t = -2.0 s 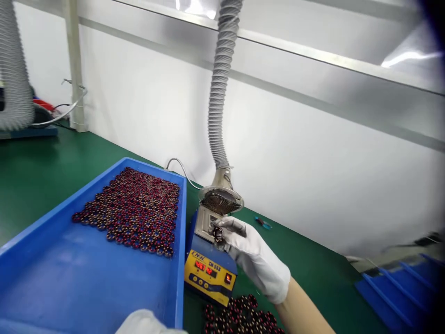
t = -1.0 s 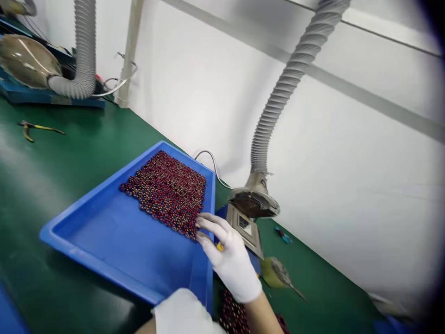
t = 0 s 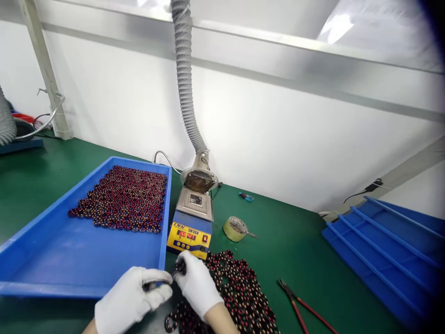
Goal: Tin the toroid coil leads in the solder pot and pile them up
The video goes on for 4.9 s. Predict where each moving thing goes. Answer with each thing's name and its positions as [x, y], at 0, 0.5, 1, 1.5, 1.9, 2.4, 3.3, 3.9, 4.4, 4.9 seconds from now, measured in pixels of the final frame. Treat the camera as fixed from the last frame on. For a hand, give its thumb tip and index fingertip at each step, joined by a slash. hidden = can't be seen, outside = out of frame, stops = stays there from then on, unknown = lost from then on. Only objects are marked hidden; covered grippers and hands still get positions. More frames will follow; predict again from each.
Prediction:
toroid coil with red and copper windings: [180, 267] [212, 238] [214, 248] [207, 247] [203, 243] [198, 238] [202, 237] [205, 237] [192, 244] [199, 239]
small black and yellow hand tool: [154, 285] [188, 243] [198, 247] [195, 248] [192, 249] [158, 224] [174, 233] [184, 241] [171, 233] [171, 234]
left hand: [170, 287]/[172, 285] [199, 237]/[209, 224] [216, 256]/[216, 238] [206, 243]/[208, 236] [196, 240]/[210, 229] [185, 222]/[189, 221] [192, 229]/[199, 232] [204, 244]/[211, 229] [190, 228]/[194, 235] [186, 241]/[197, 238]
right hand: [179, 270]/[175, 260] [225, 234]/[210, 222] [220, 255]/[214, 241] [246, 238]/[233, 229] [203, 238]/[200, 228] [202, 238]/[197, 229] [198, 237]/[196, 225] [213, 234]/[212, 228] [196, 230]/[195, 229] [202, 232]/[201, 229]

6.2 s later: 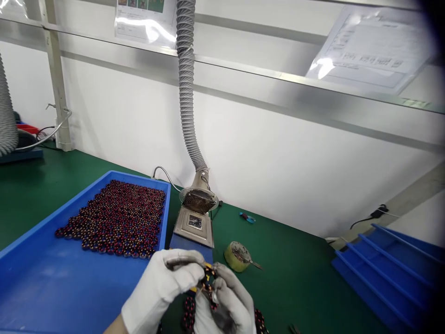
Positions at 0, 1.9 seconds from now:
toroid coil with red and copper windings: [208, 280] [202, 211]
right hand: [203, 282]/[218, 289] [195, 212]/[196, 210]

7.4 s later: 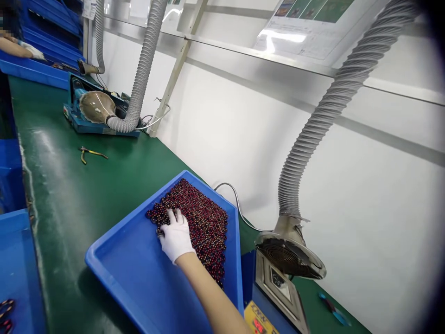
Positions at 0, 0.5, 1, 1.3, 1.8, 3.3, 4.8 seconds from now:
right hand: [158, 237]/[160, 230] outside outside unknown

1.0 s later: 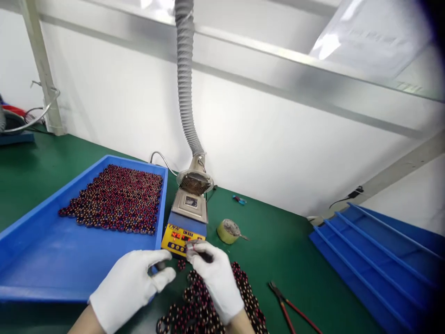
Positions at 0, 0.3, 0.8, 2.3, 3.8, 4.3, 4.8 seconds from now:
toroid coil with red and copper windings: [191, 252] [218, 238] [201, 232] hidden [200, 231] [197, 239] [198, 241]
small black and yellow hand tool: [156, 269] [196, 249] [185, 240] hidden [164, 230] [153, 222] [155, 224]
left hand: [172, 270]/[174, 262] [205, 238]/[212, 222] [199, 235]/[201, 223] [194, 236]/[209, 222] [187, 233]/[194, 218] [179, 220]/[182, 221] [181, 227]/[182, 226]
right hand: [186, 252]/[188, 253] [229, 237]/[221, 218] [211, 229]/[201, 221] [200, 232]/[200, 223] [208, 230]/[197, 222] [201, 235]/[194, 227] [200, 229]/[195, 227]

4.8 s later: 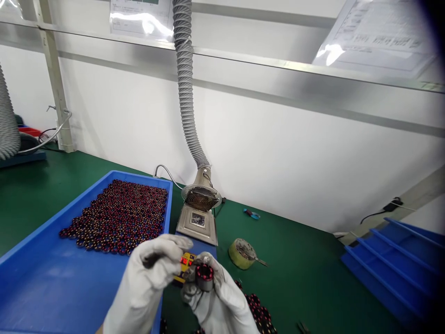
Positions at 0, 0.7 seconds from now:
small black and yellow hand tool: [151, 260] [178, 260]
left hand: [182, 263]/[182, 263] [202, 259]/[208, 249]
right hand: [206, 261]/[201, 257] [197, 278]/[201, 279]

